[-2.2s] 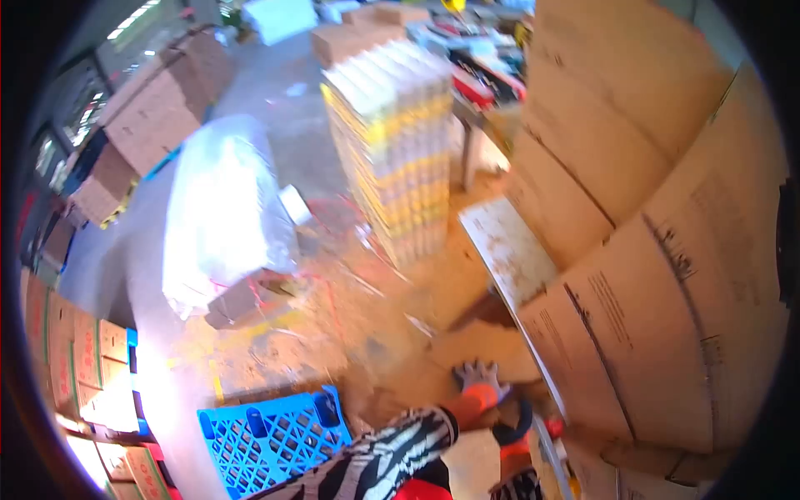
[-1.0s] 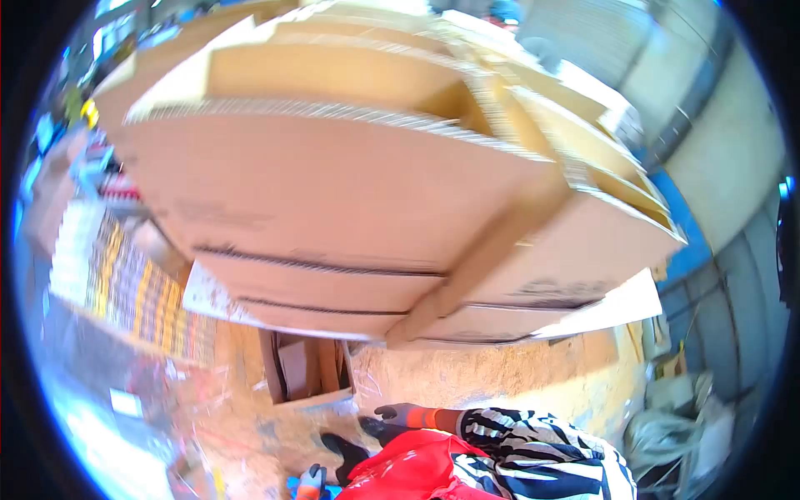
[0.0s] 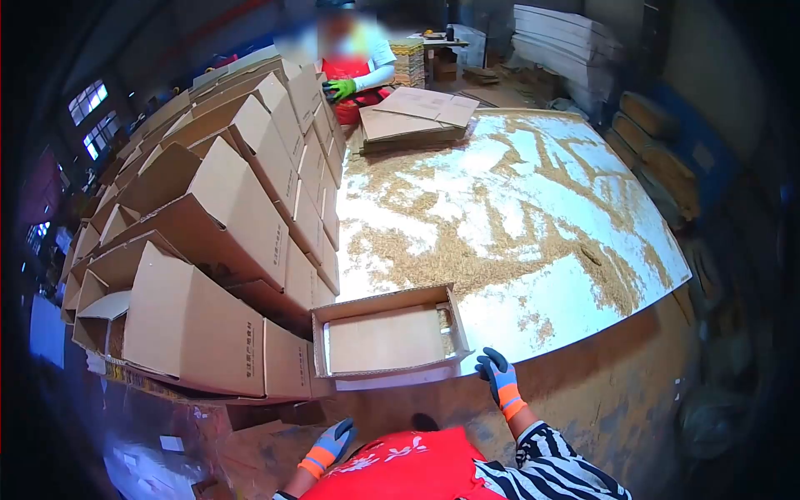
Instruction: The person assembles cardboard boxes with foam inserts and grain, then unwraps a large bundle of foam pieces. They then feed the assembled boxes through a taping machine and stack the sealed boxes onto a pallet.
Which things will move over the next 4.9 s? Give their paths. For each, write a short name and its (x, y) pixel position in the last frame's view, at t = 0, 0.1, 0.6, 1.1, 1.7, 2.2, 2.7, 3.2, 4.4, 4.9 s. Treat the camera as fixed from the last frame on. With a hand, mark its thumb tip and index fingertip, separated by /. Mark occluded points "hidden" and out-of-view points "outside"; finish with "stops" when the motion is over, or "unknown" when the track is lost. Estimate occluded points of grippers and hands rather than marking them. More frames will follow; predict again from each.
flattened cardboard box: (425, 106) (425, 106) (425, 106) (427, 111) (467, 117) (449, 193) (415, 222) (445, 194) (541, 297) (654, 241)
left hand: (353, 432)/(351, 422) (363, 432)/(360, 422) (406, 433)/(401, 425) (469, 339)/(455, 341) (511, 225)/(488, 226) (491, 190)/(455, 203) (435, 244)/(433, 253) (478, 195)/(458, 200) (493, 338)/(483, 326) (532, 338)/(523, 315)
right hand: (485, 359)/(485, 350) (489, 358)/(487, 349) (501, 219)/(504, 207) (459, 116)/(473, 119) (514, 154)/(511, 146) (528, 223)/(527, 179) (465, 228)/(470, 201) (506, 213)/(498, 181) (592, 336)/(579, 319) (671, 293)/(667, 280)

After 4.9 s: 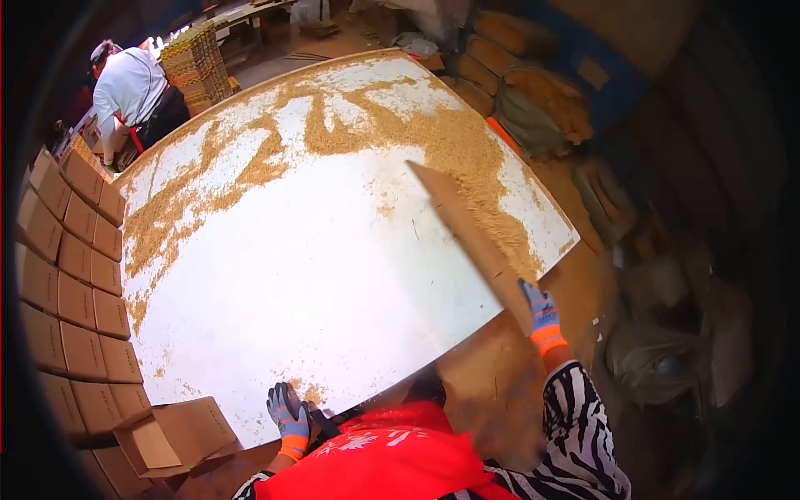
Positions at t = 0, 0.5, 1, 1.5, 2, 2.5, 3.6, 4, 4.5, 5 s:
flattened cardboard box: (475, 244) (412, 217) (431, 73) (149, 304) (117, 197) (113, 194) (276, 87) (210, 188) (429, 64) (346, 72)
left hand: (303, 406)/(281, 383) (360, 350)/(344, 332) (330, 374)/(309, 363) (235, 346)/(221, 341) (226, 344)/(211, 337) (226, 343)/(214, 339) (223, 338)/(208, 328) (314, 266)/(297, 252) (330, 244)/(310, 234) unknown
right hand: (531, 302)/(523, 282) (451, 255)/(430, 241) (460, 147)/(452, 122) (212, 303)/(195, 302) (152, 232)/(154, 229) (158, 212)/(151, 193) (318, 106)/(317, 94) (256, 219)/(239, 213) (456, 106)/(455, 94) (373, 94)/(363, 86)

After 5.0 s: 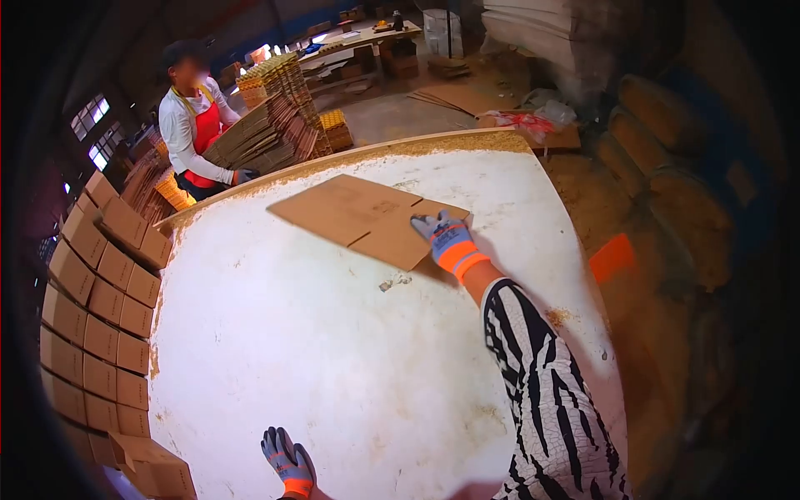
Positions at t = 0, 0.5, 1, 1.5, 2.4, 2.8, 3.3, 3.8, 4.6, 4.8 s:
flattened cardboard box: (365, 219) (519, 224) (596, 207) (420, 179) hidden hidden hidden hidden hidden hidden
right hand: (432, 239)/(419, 220) (548, 320)/(553, 282) (603, 296)/(614, 259) (369, 374)/(351, 347) outside outside outside (184, 490)/(190, 487) (108, 444)/(109, 441) (125, 444)/(126, 440)

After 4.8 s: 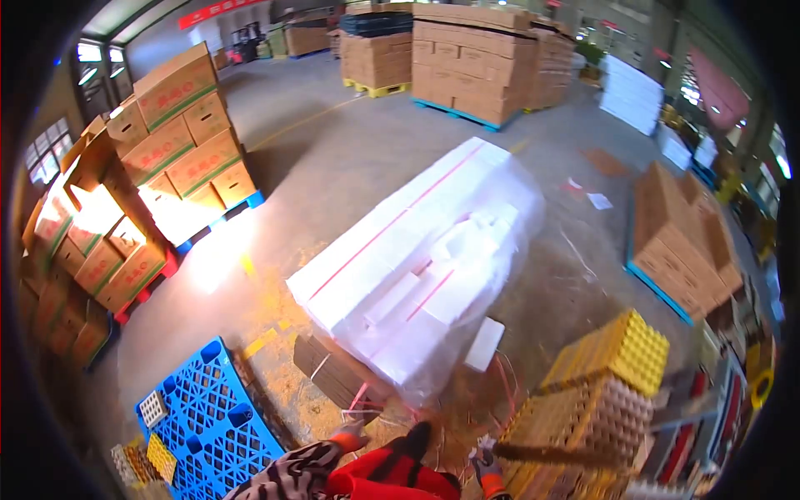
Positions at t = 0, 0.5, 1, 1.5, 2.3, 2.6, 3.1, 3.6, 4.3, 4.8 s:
white foam insert block: (485, 344) (485, 344) (483, 344) (489, 320) hidden hidden (442, 327) (442, 327) (442, 327) hidden
translucent plastic wrap of foam bundle: (431, 269) (431, 269) (431, 269) (435, 308) (455, 334) (470, 310) (474, 275) (462, 256) (435, 249) (418, 247)
red plastic strap: (504, 381) (504, 381) (504, 381) (504, 381) (491, 374) (516, 381) (545, 300) (516, 264) (441, 202) (418, 197)
left hand: (371, 439)/(363, 423) (448, 373)/(446, 353) (433, 367)/(428, 344) (420, 351)/(417, 337) (417, 350)/(409, 351) (429, 343)/(428, 343) (424, 341)/(424, 340) (395, 339)/(396, 338) (419, 283)/(418, 287) (437, 237)/(419, 238)
right hand: (474, 461)/(486, 451) (502, 387)/(510, 382) (477, 359)/(488, 360) (486, 350)/(493, 337) (477, 381)/(487, 380) (521, 383)/(522, 386) (555, 286)/(544, 292) (500, 246)/(513, 244) (435, 206)/(437, 208) (405, 187)/(409, 187)

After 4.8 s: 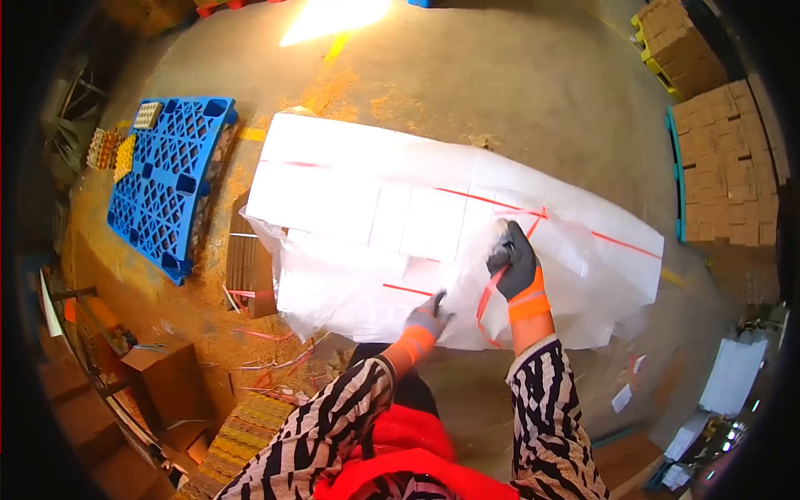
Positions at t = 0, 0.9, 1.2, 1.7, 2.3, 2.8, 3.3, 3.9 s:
translucent plastic wrap of foam bundle: (456, 256) (421, 245) (423, 249) (421, 250) (423, 243) (432, 243) (436, 249) (433, 242)
red plastic strap: (506, 256) (451, 234) (476, 269) (465, 270) (472, 260) (489, 247) (467, 284) (480, 269)
left hand: (448, 318)/(439, 285) (391, 222)/(397, 214) (379, 222)/(388, 217) (378, 213)/(374, 191) (414, 229)/(401, 199) (396, 218)/(396, 228) (396, 227)/(401, 223) (382, 233)/(417, 224)
right hand: (511, 226)/(511, 238) (419, 226)/(422, 221) (438, 255)/(449, 231) (388, 226)/(403, 198) (397, 225)/(402, 219) (428, 242)/(449, 203) (393, 230)/(395, 226) (400, 216)/(400, 217)

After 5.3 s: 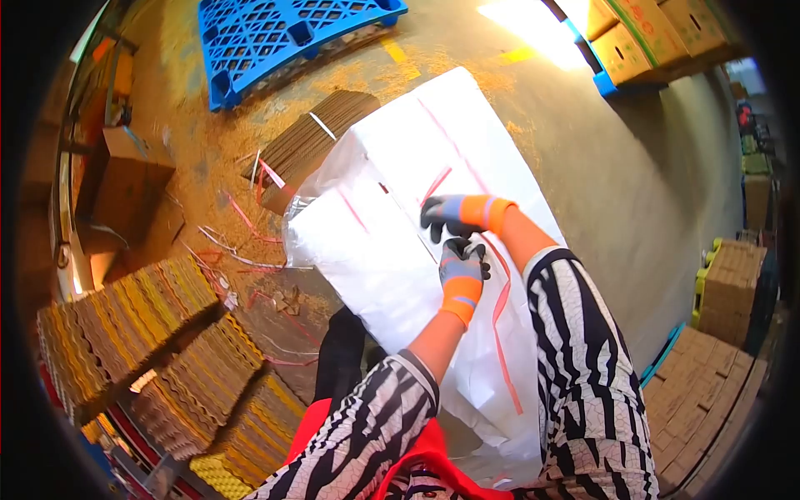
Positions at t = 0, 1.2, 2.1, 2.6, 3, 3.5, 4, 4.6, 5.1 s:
translucent plastic wrap of foam bundle: (438, 256) (477, 287) (447, 253) (450, 263) (476, 289) (476, 313) (490, 367) stops
red plastic strap: (502, 281) (416, 311) (388, 136) (567, 184) (443, 322) (416, 306) (407, 275) hidden hidden
left hand: (477, 247)/(470, 242) (480, 245)/(470, 232) (458, 251)/(471, 246) (479, 242)/(477, 252) (487, 245)/(483, 249) (458, 233)/(453, 230) (328, 285)/(325, 287) outside/(441, 492) outside
right hand: (426, 223)/(425, 227) (422, 328)/(425, 320) (404, 201)/(420, 187) (568, 218)/(564, 214) (434, 353)/(434, 346) (412, 372)/(429, 355) (366, 456)/(363, 456) outside outside/(273, 499)

